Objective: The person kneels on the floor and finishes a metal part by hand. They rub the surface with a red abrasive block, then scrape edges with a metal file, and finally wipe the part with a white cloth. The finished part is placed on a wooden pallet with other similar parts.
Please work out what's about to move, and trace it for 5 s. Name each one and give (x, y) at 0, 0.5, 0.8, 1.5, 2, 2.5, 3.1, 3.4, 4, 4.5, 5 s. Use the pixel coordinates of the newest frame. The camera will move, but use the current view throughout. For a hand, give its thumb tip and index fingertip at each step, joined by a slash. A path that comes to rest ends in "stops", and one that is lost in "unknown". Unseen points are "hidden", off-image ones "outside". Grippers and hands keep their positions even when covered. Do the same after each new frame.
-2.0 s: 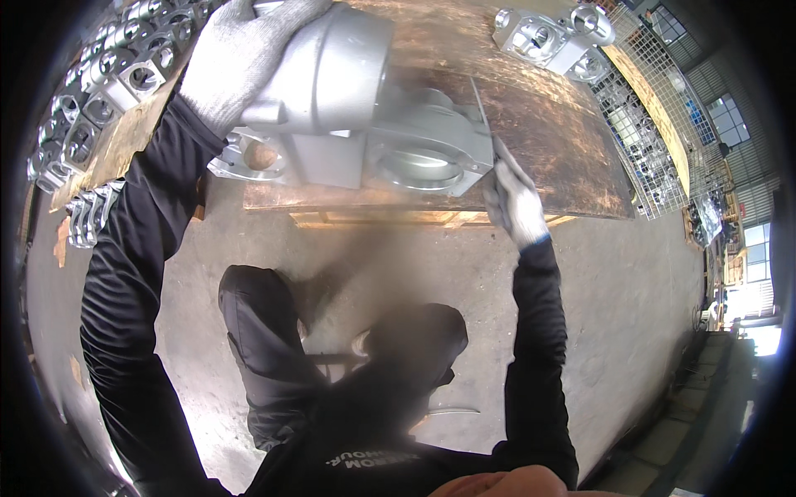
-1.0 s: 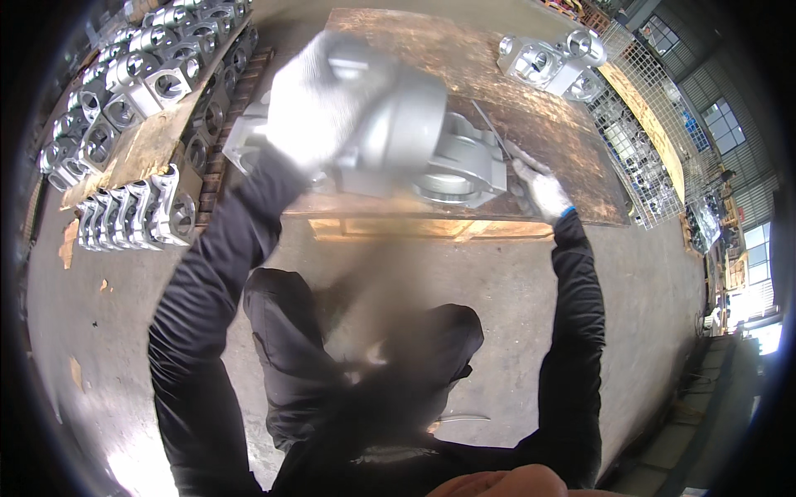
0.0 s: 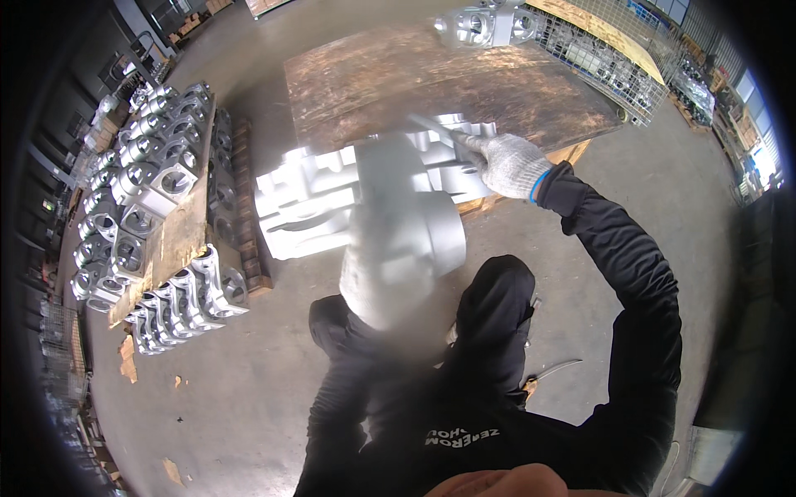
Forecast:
large silver metal casting: (388, 193) (392, 206) (391, 205) (384, 145) (378, 138) (375, 132) (376, 135) (373, 131) (368, 135) stops
flat metal file: (442, 132) (421, 139) (413, 136) (413, 150) (397, 143) (403, 143) (406, 132) (406, 124) (406, 89) (372, 55) (378, 63)
left hand: (429, 260)/(388, 214) (423, 285)/(408, 242) (420, 273)/(389, 225) (338, 61)/(321, 66) (331, 57)/(314, 61) (337, 61)/(318, 68) (339, 61)/(314, 68) (335, 63)/(321, 70) (334, 65)/(320, 71) (339, 65)/(325, 73) (329, 58)/(322, 70)
right hand: (476, 156)/(459, 138) (450, 163)/(429, 148) (442, 160)/(419, 141) (416, 195)/(415, 170) (392, 157)/(373, 153) (403, 154)/(393, 156) (421, 136)/(401, 135) (421, 126)/(410, 136) (424, 89)/(404, 93) (414, 90)/(398, 74) (420, 105)/(404, 82)

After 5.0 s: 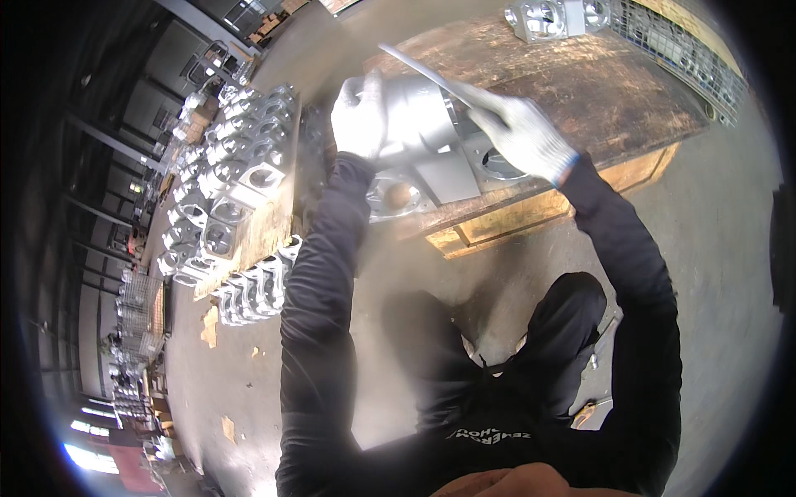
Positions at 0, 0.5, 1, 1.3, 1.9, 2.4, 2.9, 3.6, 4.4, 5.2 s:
flat metal file: (427, 73) (449, 102) (444, 93) (457, 116) (461, 144) (464, 135) (460, 109) (460, 102) (430, 74) (458, 97)
left hand: (377, 73)/(376, 83) (380, 73)/(354, 69) (410, 90)/(403, 73) (431, 103)/(424, 70) (469, 84)/(448, 66) (403, 52)/(400, 38) (387, 62)/(388, 45) (391, 66)/(388, 44) (369, 55)/(351, 30) (358, 53)/(336, 35)
right hand: (476, 115)/(458, 90) (470, 158)/(463, 124) (446, 165)/(453, 120) (450, 166)/(456, 135) (452, 162)/(441, 163) (471, 152)/(459, 157) (476, 123)/(470, 141) (480, 110)/(470, 124) (483, 126)/(466, 98) (455, 169)/(464, 135)

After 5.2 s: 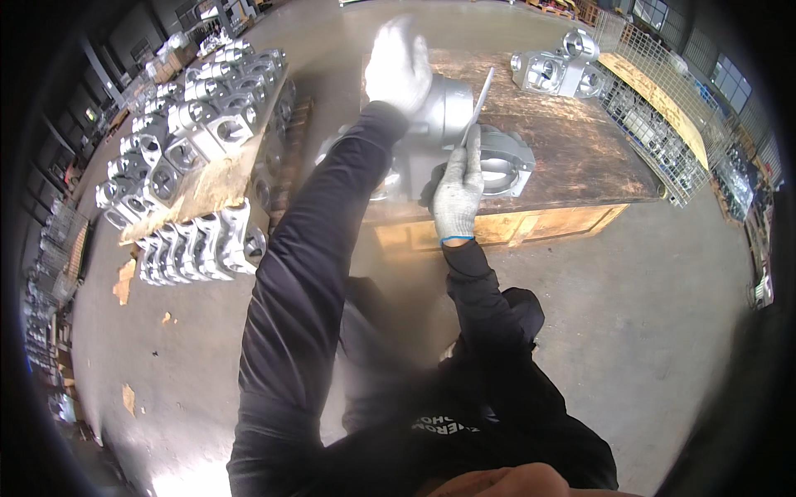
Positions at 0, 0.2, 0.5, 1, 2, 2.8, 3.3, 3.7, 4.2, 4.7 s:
large silver metal casting: (433, 139) (422, 138) (417, 150) (402, 196) (408, 216) (413, 206) (413, 203) (405, 199) (402, 189) (405, 187)
flat metal file: (478, 109) (477, 129) (517, 64) (433, 192) (413, 239) (425, 248) (403, 239) (433, 217) (391, 204) (400, 168)
left hand: (419, 41)/(407, 18) (381, 68)/(359, 72) (414, 111)/(420, 118) (433, 277)/(429, 259) (428, 291)/(430, 283) (437, 283)/(429, 255) (438, 272)/(426, 243) (432, 262)/(423, 240) (426, 243)/(425, 231) (429, 218)/(429, 207)
right hand: (456, 165)/(468, 141) (462, 165)/(473, 149) (517, 116)/(523, 91) (479, 181)/(464, 171) (462, 221)/(437, 219) (468, 242)/(458, 229) (467, 228)/(462, 209) (473, 209)/(470, 192) (444, 193)/(437, 177) (474, 183)/(445, 166)

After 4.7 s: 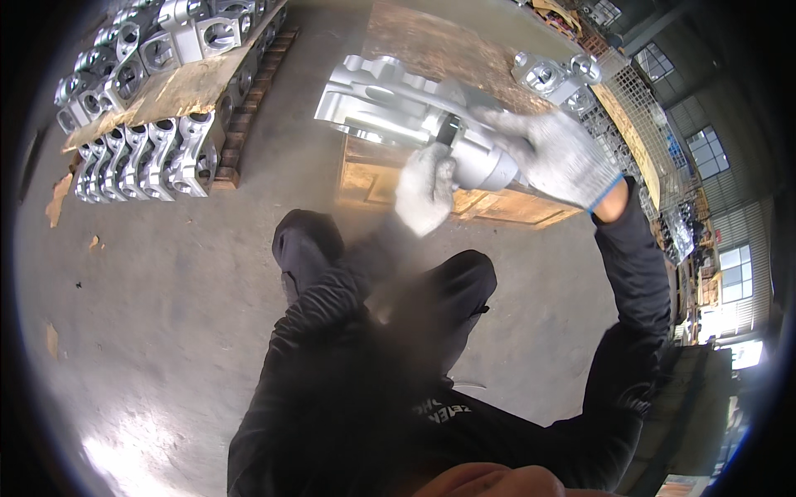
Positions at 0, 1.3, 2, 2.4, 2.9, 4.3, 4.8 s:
large silver metal casting: (433, 127) (440, 98) (436, 98) (432, 98) (437, 91) (459, 100) (455, 101)
flat metal file: (448, 107) (458, 51) (471, 40) (464, 42) (459, 28) (469, 75) (509, 58)
left hand: (449, 163)/(450, 153) (466, 86)/(464, 84) (457, 62)/(455, 58) (456, 75)/(451, 68) (468, 83)/(460, 76) (488, 46)/(491, 41) (501, 25)/(476, 40)
right hand: (516, 143)/(491, 120) (520, 110)/(504, 78) (515, 61)/(497, 42) (503, 60)/(488, 46) (506, 48)/(495, 38) (527, 113)/(503, 89) (543, 79)/(520, 61)

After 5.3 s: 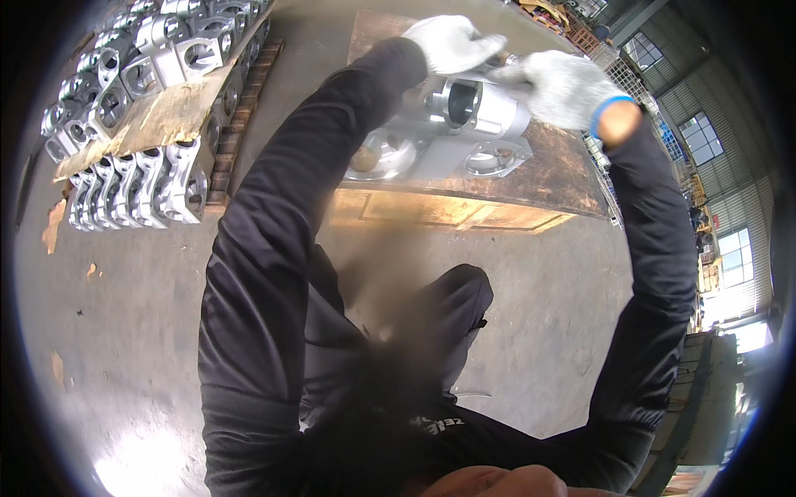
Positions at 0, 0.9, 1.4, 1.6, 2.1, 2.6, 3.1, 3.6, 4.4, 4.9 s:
flat metal file: (479, 77) (461, 118) (465, 128) (468, 133) (444, 128) (435, 139) (430, 139) (429, 143) (467, 150) (441, 125)
left hand: (501, 46)/(479, 53) (497, 73)/(490, 65) (497, 76)/(495, 62) (492, 83)/(497, 71) (489, 74)/(484, 66) (504, 57)/(500, 44) (493, 68)/(484, 53) (360, 140)/(332, 87) (357, 156)/(330, 117) (358, 158)/(330, 117)
right hand: (513, 88)/(499, 80) (505, 149)/(491, 128) (500, 176)/(477, 146) (497, 175)/(476, 144) (474, 180)/(457, 147) (462, 180)/(449, 154) (439, 193)/(442, 168) (433, 195)/(440, 172) (493, 193)/(483, 168) (442, 186)/(445, 163)

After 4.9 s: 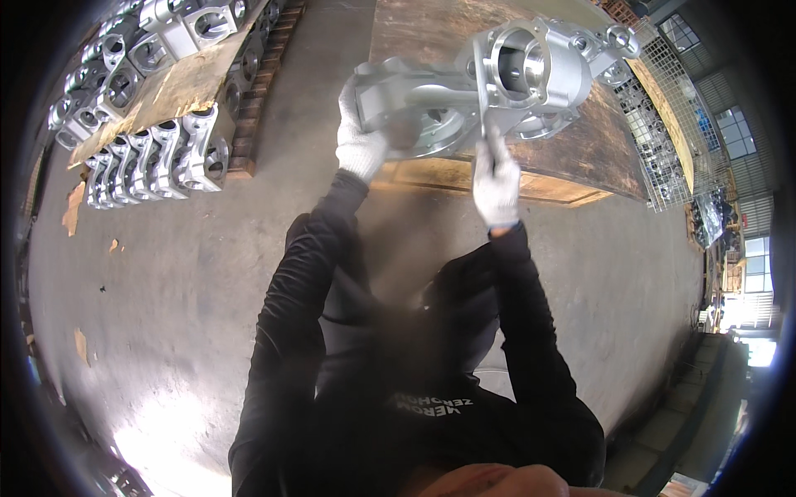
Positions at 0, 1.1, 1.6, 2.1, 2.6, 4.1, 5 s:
flat metal file: (481, 87) (442, 78) (411, 99) (389, 88) (348, 101) (520, 124) (478, 90)
left hand: (387, 120)/(355, 76) (396, 123)/(362, 73) (410, 124)/(358, 75) (413, 127)/(363, 86) (400, 121)/(364, 82) (498, 96)/(507, 122) (471, 85)/(494, 109)
right hand: (481, 155)/(485, 129) (448, 147)/(453, 115) (420, 143)/(423, 110) (407, 141)/(405, 112) (376, 154)/(375, 124) (547, 156)/(535, 140) (540, 131)/(526, 118)

